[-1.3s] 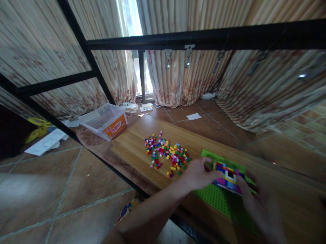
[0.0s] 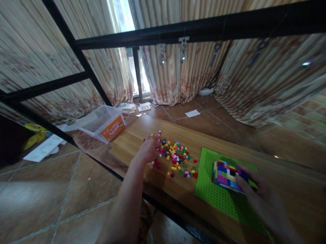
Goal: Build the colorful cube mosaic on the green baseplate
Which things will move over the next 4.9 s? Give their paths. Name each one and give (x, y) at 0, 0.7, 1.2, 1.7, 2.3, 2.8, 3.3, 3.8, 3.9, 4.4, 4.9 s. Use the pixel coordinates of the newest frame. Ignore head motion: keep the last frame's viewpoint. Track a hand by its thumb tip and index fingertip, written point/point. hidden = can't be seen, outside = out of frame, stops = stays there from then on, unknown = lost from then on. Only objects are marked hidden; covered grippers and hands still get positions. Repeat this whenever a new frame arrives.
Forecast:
red building brick: hidden (164, 146) (180, 143) (230, 171) (234, 174) (237, 173) (243, 168) (232, 164) stops
left hand: (157, 151)/(161, 152) (161, 149)/(165, 147) (181, 147)/(182, 147) (227, 174)/(230, 164) (231, 178)/(237, 175) (237, 173)/(238, 171) (224, 164)/(223, 158) (216, 165)/(219, 158) (216, 166)/(218, 158) (217, 166)/(219, 159) (212, 162)/(214, 157)
right hand: (237, 175)/(236, 166) (237, 175)/(236, 166) (245, 171)/(239, 165) (233, 178)/(231, 169) (236, 181)/(233, 174) (233, 176)/(234, 174) (241, 172)/(240, 165) (231, 166)/(229, 161) (231, 167)/(229, 161) (230, 166)/(227, 162) (233, 168)/(230, 160)

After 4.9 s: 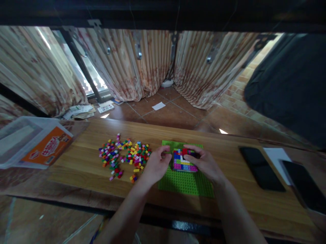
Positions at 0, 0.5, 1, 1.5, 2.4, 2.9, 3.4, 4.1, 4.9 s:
small red brick: hidden hidden hidden hidden (178, 158) (199, 154) (160, 175) (148, 169) hidden
left hand: (169, 154)/(172, 148) (136, 157)/(140, 159) (143, 159)/(148, 158) (154, 153)/(158, 154) (184, 164)/(180, 148) (173, 153)/(172, 148) (144, 159)/(146, 162) (120, 159)/(120, 163) (132, 165)/(129, 175)
right hand: (185, 155)/(184, 148) (196, 150)/(197, 147) (192, 152)/(192, 151) (192, 151)/(192, 150) (181, 169)/(178, 163) (198, 157)/(197, 154) (161, 178)/(158, 176) (149, 170)/(146, 167) (138, 174)/(136, 162)

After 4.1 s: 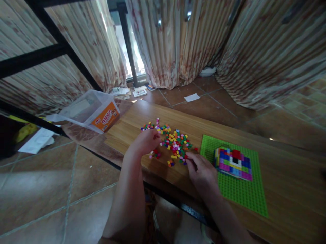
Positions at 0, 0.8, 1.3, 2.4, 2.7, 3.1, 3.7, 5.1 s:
left hand: (159, 140)/(159, 144) (175, 149)/(170, 157) (190, 150)/(189, 156) (186, 151)/(186, 155) (166, 150)/(164, 157) (167, 151)/(166, 155) (165, 133)/(166, 139) (177, 130)/(178, 132)
right hand: (188, 159)/(185, 155) (179, 159)/(179, 148) (189, 154)/(191, 145) (192, 151)/(190, 151) (186, 150)/(184, 150) (176, 133)/(175, 133) (172, 130)/(169, 133) (177, 131)/(176, 133)

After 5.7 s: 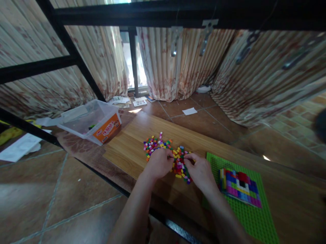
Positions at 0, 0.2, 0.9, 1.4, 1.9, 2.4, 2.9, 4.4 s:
left hand: (171, 159)/(175, 164) (171, 163)/(176, 165) (166, 149)/(168, 155) (176, 151)/(178, 154) (161, 155)/(164, 159) (161, 154)/(166, 156) (170, 145)/(169, 147) (159, 148)/(162, 153)
right hand: (185, 159)/(182, 159) (183, 157)/(180, 156) (173, 145)/(170, 144) (176, 151)/(176, 150) (183, 160)/(181, 160) (168, 144)/(165, 144) (169, 147)/(166, 147) (167, 150)/(167, 150)

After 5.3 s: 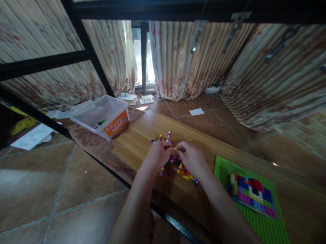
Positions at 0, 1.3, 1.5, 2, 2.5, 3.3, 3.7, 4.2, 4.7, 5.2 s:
left hand: (172, 149)/(174, 154) (183, 152)/(184, 158) (178, 154)/(180, 159) (179, 156)/(185, 154) (175, 153)/(176, 153) (173, 151)/(176, 155) (184, 147)/(184, 149) (184, 149)/(187, 152) (183, 153)/(185, 152) (175, 157)/(179, 161)
right hand: (177, 151)/(174, 151) (187, 154)/(185, 150) (187, 154)/(185, 153) (184, 153)/(180, 153) (190, 152)/(189, 152) (178, 146)/(177, 148) (185, 143)/(183, 145) (187, 145)/(186, 147) (184, 148)/(184, 152) (192, 157)/(189, 156)

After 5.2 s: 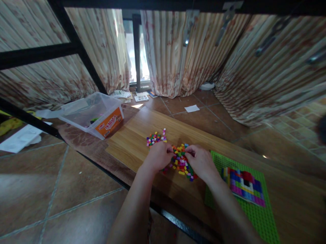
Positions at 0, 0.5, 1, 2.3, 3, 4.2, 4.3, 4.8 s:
left hand: (170, 154)/(174, 158) (169, 151)/(172, 156) (170, 150)/(171, 156) (173, 154)/(177, 159) (158, 139)/(159, 147) (171, 151)/(173, 154) (169, 149)/(172, 153) (169, 146)/(170, 154)
right hand: (187, 153)/(184, 153) (180, 149)/(178, 148) (181, 149)/(179, 150) (186, 149)/(180, 148) (166, 142)/(166, 142) (194, 151)/(190, 147) (197, 153)/(194, 149) (187, 156)/(182, 153)

